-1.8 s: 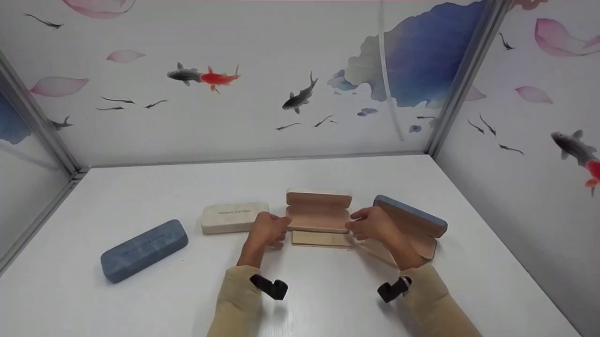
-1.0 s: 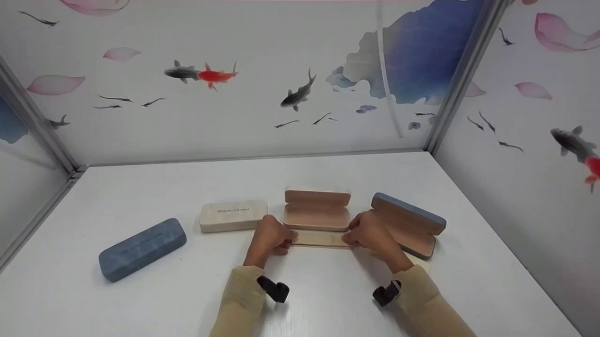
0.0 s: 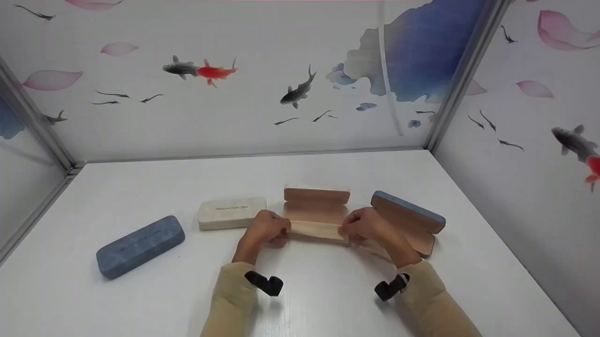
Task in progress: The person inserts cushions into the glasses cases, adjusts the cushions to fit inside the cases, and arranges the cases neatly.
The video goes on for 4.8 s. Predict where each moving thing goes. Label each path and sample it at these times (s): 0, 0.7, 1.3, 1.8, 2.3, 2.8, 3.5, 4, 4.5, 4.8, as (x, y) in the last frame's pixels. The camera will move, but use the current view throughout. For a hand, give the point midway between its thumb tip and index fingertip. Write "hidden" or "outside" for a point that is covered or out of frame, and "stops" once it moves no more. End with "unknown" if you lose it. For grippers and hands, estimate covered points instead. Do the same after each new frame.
folded beige cloth cushion: (316, 231) (315, 218) (315, 213) (314, 210) (314, 212) (314, 213) stops
left hand: (293, 228) (291, 214) (292, 208) (292, 203) (292, 204) (292, 204) (287, 189) (295, 190) stops
right hand: (344, 231) (344, 213) (345, 209) (344, 205) (345, 207) (345, 208) (357, 193) (349, 193) stops

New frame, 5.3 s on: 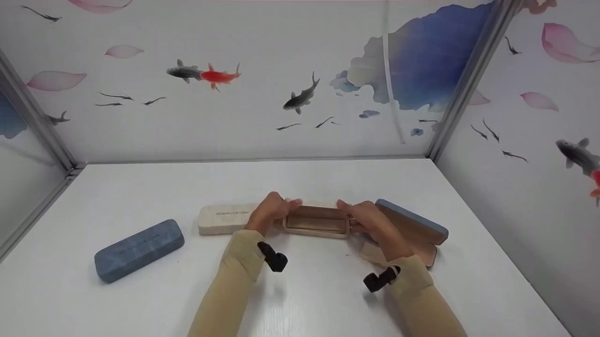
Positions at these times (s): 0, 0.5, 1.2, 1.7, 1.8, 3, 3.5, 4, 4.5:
left hand: (295, 202) (295, 208) (295, 209) (294, 212) (294, 212) (293, 216) (293, 203) (314, 206) (352, 227)
right hand: (344, 207) (346, 211) (345, 216) (345, 219) (344, 219) (343, 223) (351, 213) (385, 224) (410, 242)

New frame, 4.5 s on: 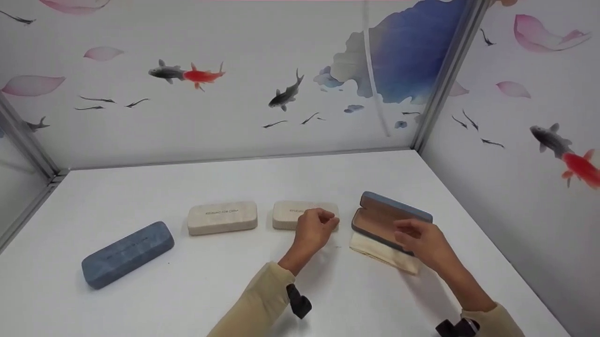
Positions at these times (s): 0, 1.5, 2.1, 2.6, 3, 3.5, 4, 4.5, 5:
folded beige cloth cushion: (383, 254) (388, 256) (383, 250) (382, 243) (383, 236) (386, 229) stops
left hand: (341, 219) (359, 241) (355, 233) (355, 226) (357, 218) (360, 211) stops
right hand: (397, 230) (418, 265) (412, 259) (409, 250) (411, 241) (413, 236) (418, 233) stops

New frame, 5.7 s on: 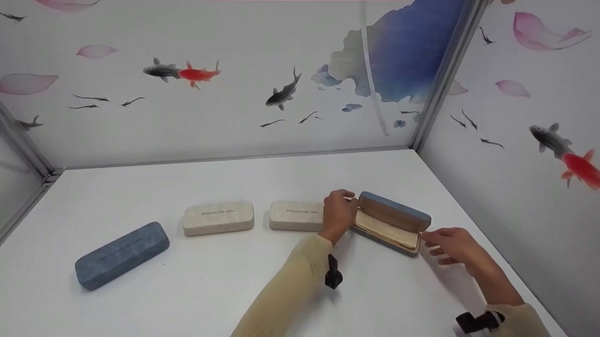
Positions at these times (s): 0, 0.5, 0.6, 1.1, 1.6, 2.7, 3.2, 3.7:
left hand: (359, 199) (368, 199) (369, 199) (369, 200) (368, 197) (363, 211) (362, 214) (359, 215)
right hand: (428, 235) (434, 210) (432, 210) (425, 216) (418, 221) (416, 231) (415, 236) (414, 238)

